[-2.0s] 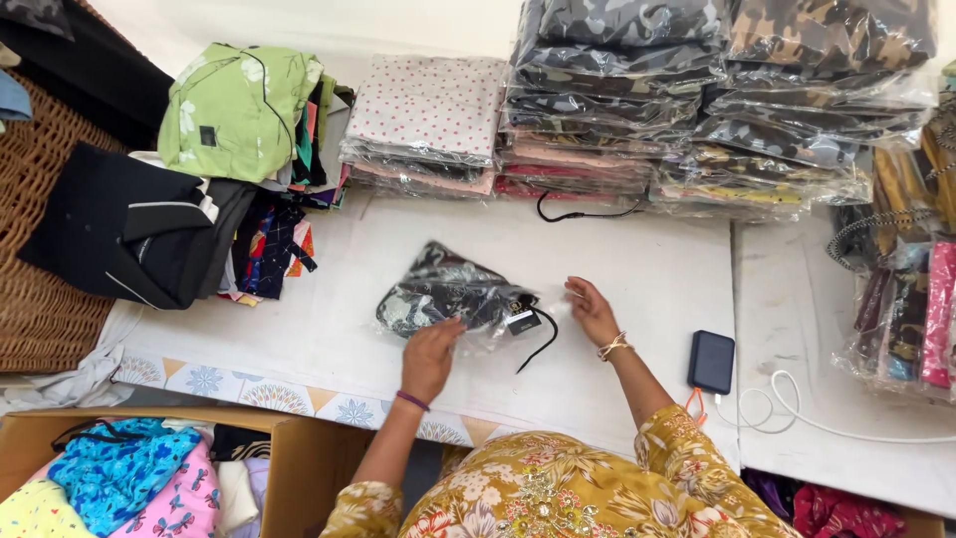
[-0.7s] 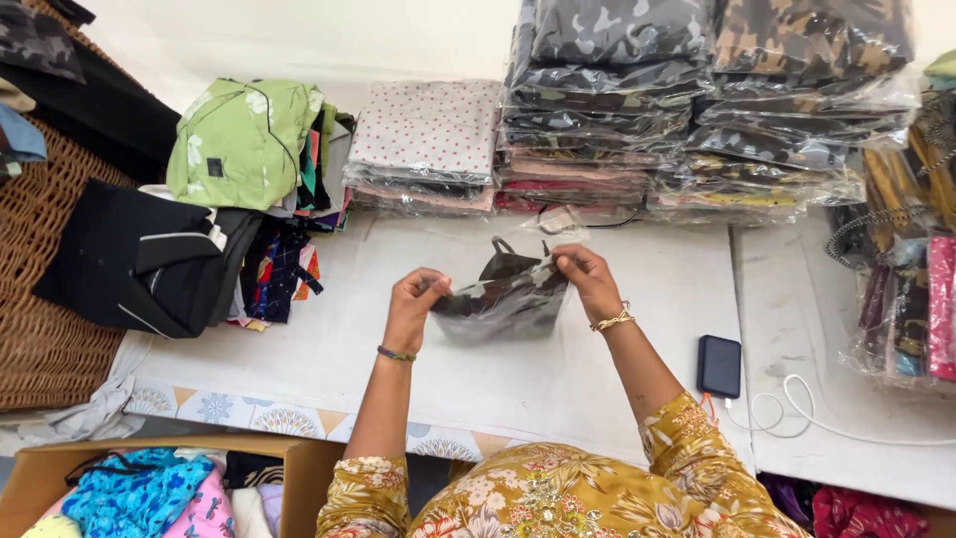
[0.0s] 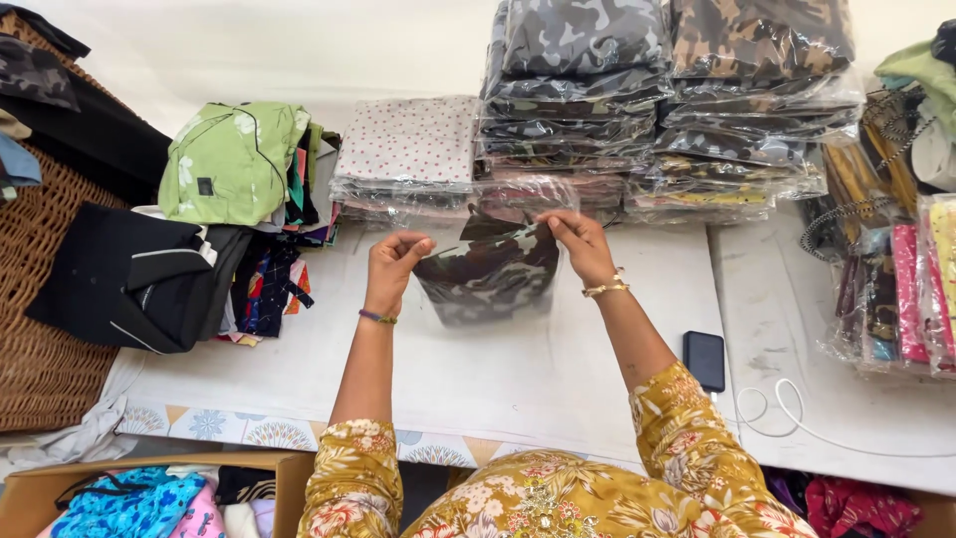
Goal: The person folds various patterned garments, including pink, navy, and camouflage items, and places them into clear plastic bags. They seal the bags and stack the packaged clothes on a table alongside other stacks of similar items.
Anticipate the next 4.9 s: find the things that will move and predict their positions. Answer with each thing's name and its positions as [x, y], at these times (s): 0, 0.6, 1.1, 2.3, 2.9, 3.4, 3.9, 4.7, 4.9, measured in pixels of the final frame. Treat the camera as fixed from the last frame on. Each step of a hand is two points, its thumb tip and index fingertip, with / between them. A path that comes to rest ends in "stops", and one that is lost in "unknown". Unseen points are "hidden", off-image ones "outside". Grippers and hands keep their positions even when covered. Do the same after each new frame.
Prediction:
green camouflage garment in clear plastic bag: [490, 269] [506, 311] [505, 309] [507, 313] [531, 350] [532, 360] [530, 357] [530, 369] [535, 375]
left hand: [428, 244]/[428, 241] [465, 377]/[468, 375] [458, 344]/[451, 348] [450, 357]/[449, 337] [469, 308]/[476, 317] [509, 333]/[480, 300] [533, 340]/[523, 310] [500, 349]/[484, 335] [500, 358]/[495, 355]
right hand: [551, 222]/[540, 220] [564, 357]/[557, 356] [561, 328]/[561, 323] [541, 332]/[537, 325] [583, 291]/[571, 295] [555, 327]/[572, 296] [536, 335]/[546, 306] [559, 333]/[583, 322] [561, 336]/[585, 324]

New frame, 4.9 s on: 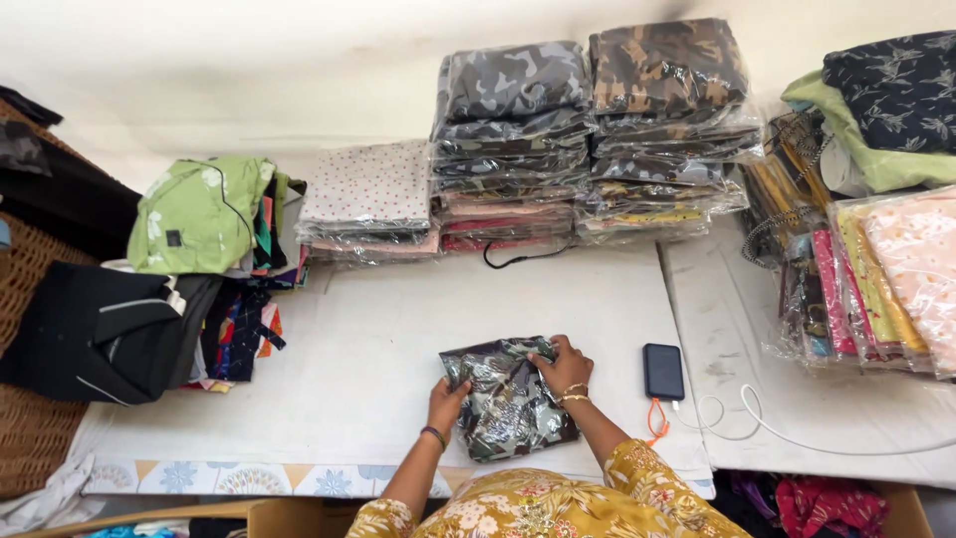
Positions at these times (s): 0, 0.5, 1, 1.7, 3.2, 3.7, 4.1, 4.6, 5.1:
green camouflage garment in clear plastic bag: [509, 396] [488, 395] [333, 177] [380, 196] [363, 176] stops
yellow patterned shorts: hidden hidden hidden hidden hidden hidden hidden [437, 307] [484, 357]
left hand: [473, 382]/[468, 380] [455, 370]/[450, 359] [283, 211]/[272, 199] [329, 170]/[314, 149] outside unknown
right hand: [528, 353]/[551, 340] [571, 357]/[578, 342] [574, 360]/[582, 344] [570, 364]/[580, 347] [573, 357]/[581, 341] [574, 356]/[582, 341] [573, 355]/[581, 340] [573, 357]/[585, 339] [530, 353]/[535, 334]

